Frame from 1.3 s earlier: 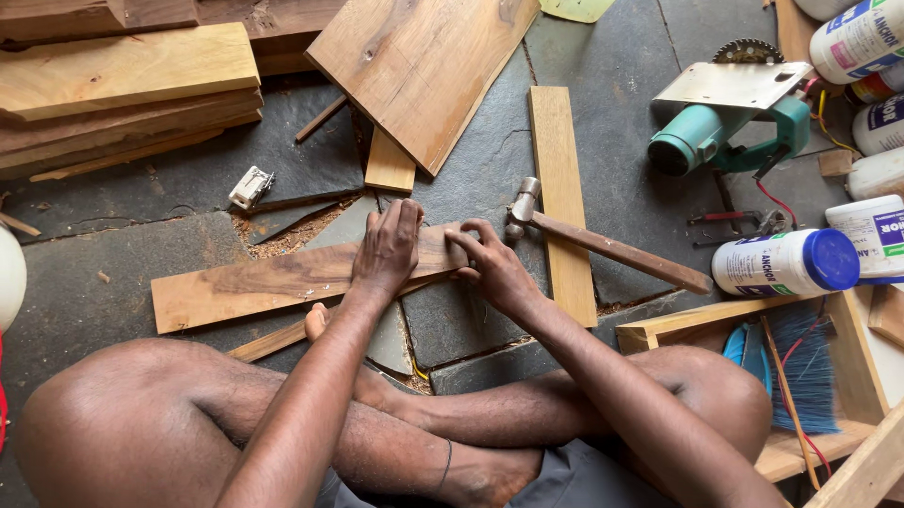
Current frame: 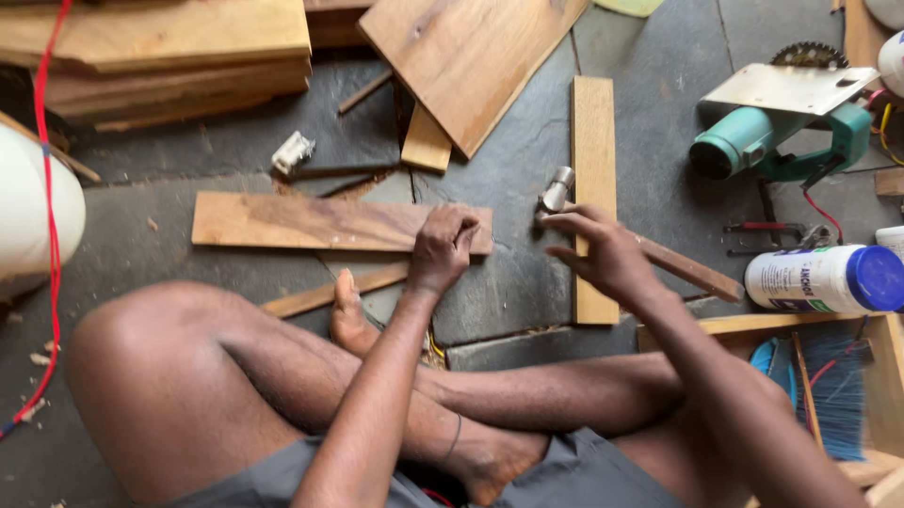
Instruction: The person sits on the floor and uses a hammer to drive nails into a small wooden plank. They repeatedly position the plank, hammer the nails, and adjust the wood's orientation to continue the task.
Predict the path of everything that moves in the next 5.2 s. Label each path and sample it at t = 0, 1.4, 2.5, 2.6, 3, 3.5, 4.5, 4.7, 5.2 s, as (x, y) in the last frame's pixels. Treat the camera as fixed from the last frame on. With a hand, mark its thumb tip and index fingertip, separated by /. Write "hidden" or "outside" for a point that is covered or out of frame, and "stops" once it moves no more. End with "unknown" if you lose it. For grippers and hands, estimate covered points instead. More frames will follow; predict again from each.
ball-peen hammer with wooden handle: (643, 248) (540, 266) (539, 270) (541, 265) (538, 265) (540, 261) (534, 263) stops
left hand: (478, 231)/(476, 227) (457, 252)/(459, 248) (461, 251)/(457, 249) (461, 253)/(457, 252) (461, 252)/(450, 238) (461, 251)/(449, 237) (461, 251)/(445, 238) (461, 254)/(443, 242) (460, 253)/(447, 249)
right hand: (549, 256)/(545, 227) (529, 273)/(533, 250) (539, 285)/(523, 250) (541, 281)/(527, 247) (540, 281)/(524, 245) (541, 279)/(526, 243) (540, 283)/(524, 242) (534, 282)/(518, 247) (531, 284)/(516, 244)

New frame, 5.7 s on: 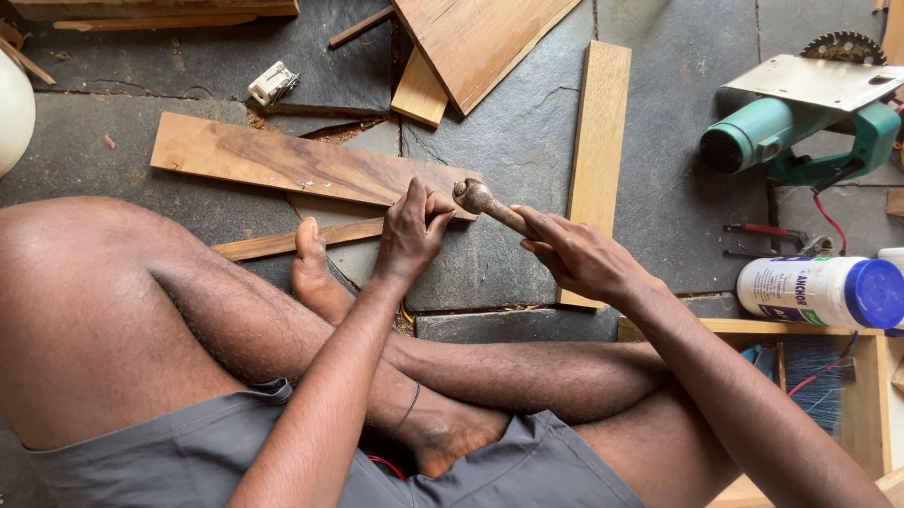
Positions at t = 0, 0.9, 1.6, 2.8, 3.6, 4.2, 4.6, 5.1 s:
dark-grained wooden plank: (316, 167) (316, 158) (304, 159) (305, 154) stops
ball-peen hammer with wooden handle: (523, 226) (550, 207) (526, 204) (538, 199) (529, 193) (521, 211) (533, 206) (533, 195)
left hand: (450, 209)/(434, 196) (406, 204)/(416, 153) (388, 196)/(404, 154) (388, 183)/(397, 156) (385, 180)/(398, 157) (378, 172)/(390, 165) stops
right hand: (528, 249)/(515, 206) (547, 230)/(536, 189) (520, 227)/(513, 182) (525, 222)/(516, 181) (526, 216)/(516, 175) (512, 226)/(502, 188) (510, 231)/(497, 198) (508, 224)/(497, 194)

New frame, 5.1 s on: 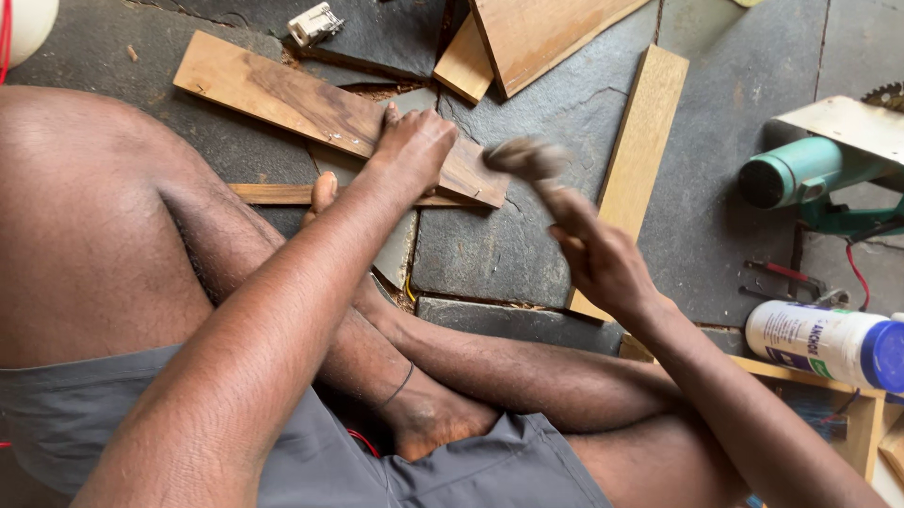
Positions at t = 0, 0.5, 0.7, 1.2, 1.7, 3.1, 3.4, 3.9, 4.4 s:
dark-grained wooden plank: (340, 119) (341, 118) (340, 116) (346, 120) (351, 120) (388, 131) (379, 130) (398, 125) (381, 162)
ball-peen hammer with wooden handle: (568, 206) (546, 222) (556, 202) (570, 198) (592, 179) (668, 242) stops
red-handled pincers: (794, 284) (794, 284) (794, 284) (794, 284) (794, 284) (794, 284) (794, 284) (838, 310) (829, 308)
left hand: (417, 161)/(427, 152) (418, 163)/(429, 151) (419, 157)/(432, 149) (420, 162)/(430, 151) (417, 157)/(428, 152) (495, 161)/(484, 151) (483, 158)/(479, 149) (496, 159)/(489, 146) (469, 209)/(484, 179)
right hand: (546, 233)/(542, 201) (545, 234)/(541, 208) (554, 228)/(551, 194) (559, 222)/(559, 183) (580, 204)/(582, 164) (682, 280)/(694, 261) (757, 305)/(787, 289) (768, 317)/(812, 295) (780, 312)/(781, 290)

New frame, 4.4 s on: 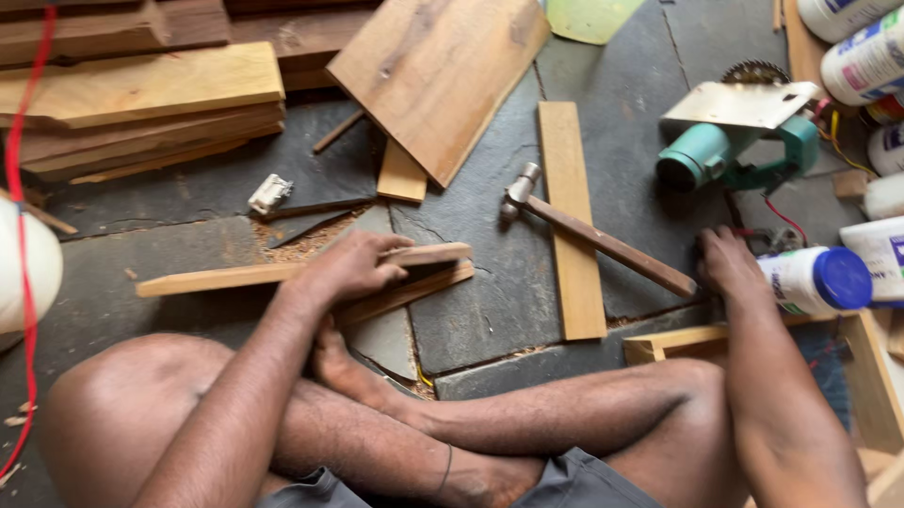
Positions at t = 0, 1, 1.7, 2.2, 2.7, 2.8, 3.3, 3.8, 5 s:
dark-grained wooden plank: (304, 272) (300, 294) (300, 294) (300, 294) (301, 282) (300, 279) (299, 272) (318, 281) (315, 274)
ball-peen hammer with wooden handle: (597, 238) (597, 238) (597, 238) (597, 238) (597, 238) (597, 238) (597, 238) (597, 238) (575, 230)
red-handled pincers: (740, 243) (606, 239) (448, 268) (438, 280) (436, 278) (432, 275) (407, 243) (427, 232) (660, 254)
left hand: (402, 276)/(408, 245) (490, 299)/(481, 200) (440, 274)/(450, 264) (440, 286)/(445, 274) (385, 321)/(389, 247) (385, 323)/(387, 247) (386, 311)/(383, 253) (401, 314)/(391, 242) (260, 187)/(257, 191)
right hand: (710, 259)/(703, 240) (648, 214)/(609, 213) (481, 228)/(453, 240) (435, 298)/(411, 262) (409, 274)/(419, 276) (403, 264)/(415, 275) (367, 235)/(384, 252) (369, 184)/(380, 197) (565, 259)/(579, 221)

